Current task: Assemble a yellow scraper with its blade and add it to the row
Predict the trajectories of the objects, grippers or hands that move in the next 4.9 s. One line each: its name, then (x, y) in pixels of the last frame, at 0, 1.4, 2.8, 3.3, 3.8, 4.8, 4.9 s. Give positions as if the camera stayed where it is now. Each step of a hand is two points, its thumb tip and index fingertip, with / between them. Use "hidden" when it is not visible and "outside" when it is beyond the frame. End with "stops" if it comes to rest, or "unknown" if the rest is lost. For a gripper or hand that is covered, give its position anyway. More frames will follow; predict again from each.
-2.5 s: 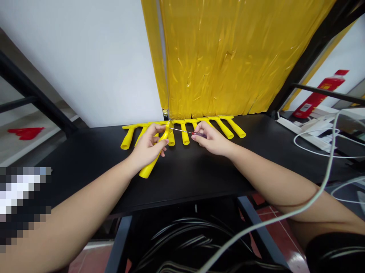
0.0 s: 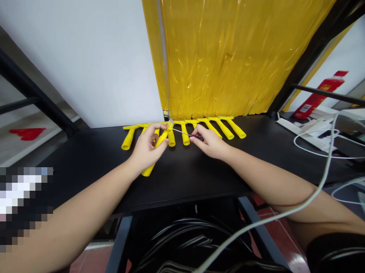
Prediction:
yellow scraper: (160, 144) (145, 139) (112, 140) (112, 140) hidden hidden hidden
yellow scraper: (143, 131) (143, 131) (143, 131) (143, 131) (143, 131) (137, 138) (137, 138)
small screwdriver: (190, 136) (189, 153) (192, 157) stops
left hand: (169, 142)/(166, 131) (150, 136)/(155, 123) (114, 134)/(113, 132) (126, 129)/(124, 127) (140, 135)/(138, 128) (142, 134)/(139, 125) (143, 133)/(138, 124)
right hand: (190, 139)/(194, 139) (191, 156)/(194, 157) (196, 161)/(197, 161) (196, 156)/(197, 156) (212, 126)/(216, 120) (208, 127)/(210, 119) (205, 128)/(208, 118)

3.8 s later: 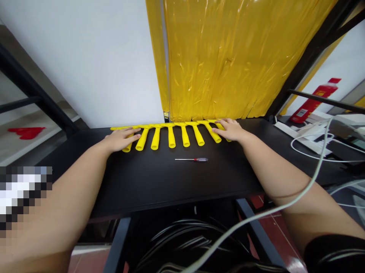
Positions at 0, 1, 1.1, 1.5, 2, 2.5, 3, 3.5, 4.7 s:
yellow scraper: hidden hidden hidden hidden (110, 138) (115, 138) stops
yellow scraper: (185, 135) (185, 135) (185, 135) (185, 135) (185, 135) (185, 135) (185, 135) (185, 136) (193, 134)
yellow scraper: (213, 133) (212, 133) (213, 133) (213, 134) (214, 133) (216, 134) (217, 133) (216, 130) (220, 131)
yellow scraper: hidden hidden hidden hidden (235, 126) (238, 128) (240, 130) (243, 132) (243, 132)
left hand: (140, 136)/(139, 129) (143, 135)/(139, 126) (143, 134)/(139, 126) (152, 133)/(144, 123) (155, 134)/(146, 126) (157, 136)/(149, 126) (159, 136)/(151, 126) stops
right hand: (212, 129)/(215, 122) (208, 129)/(210, 121) (205, 130)/(208, 121) (202, 130)/(207, 122) (204, 129)/(210, 123) (208, 128)/(212, 123) (209, 128)/(213, 123) (186, 141)/(183, 131) (190, 139)/(188, 130)

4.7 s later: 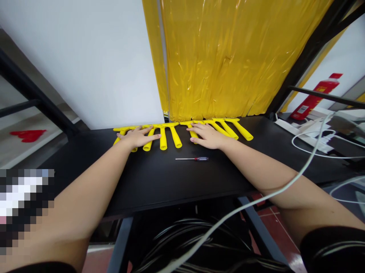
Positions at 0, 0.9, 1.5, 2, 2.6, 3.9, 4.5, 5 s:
left hand: (160, 135)/(152, 126) (169, 139)/(170, 129) (178, 147)/(181, 138) (178, 147)/(179, 138) (177, 147)/(179, 138) (176, 146)/(179, 138) (169, 148)/(167, 130) (159, 135)/(155, 129)
right hand: (191, 139)/(188, 129) (192, 136)/(192, 130) (199, 138)/(197, 134) (215, 130)/(216, 127) (215, 133)/(216, 127) (192, 145)/(188, 140) stops

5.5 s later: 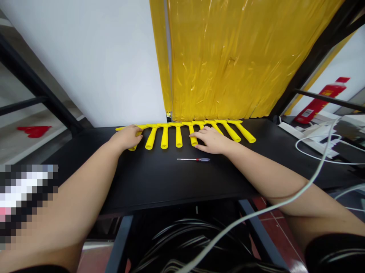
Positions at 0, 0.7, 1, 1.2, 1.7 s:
left hand: (142, 136)/(142, 131) (125, 138)/(120, 133) (125, 139)/(120, 134) (125, 139)/(120, 134) (129, 132)/(129, 127)
right hand: (195, 146)/(190, 137) (198, 142)/(195, 132) (199, 142)/(196, 133) (202, 137)/(199, 129) (241, 121)/(241, 120)

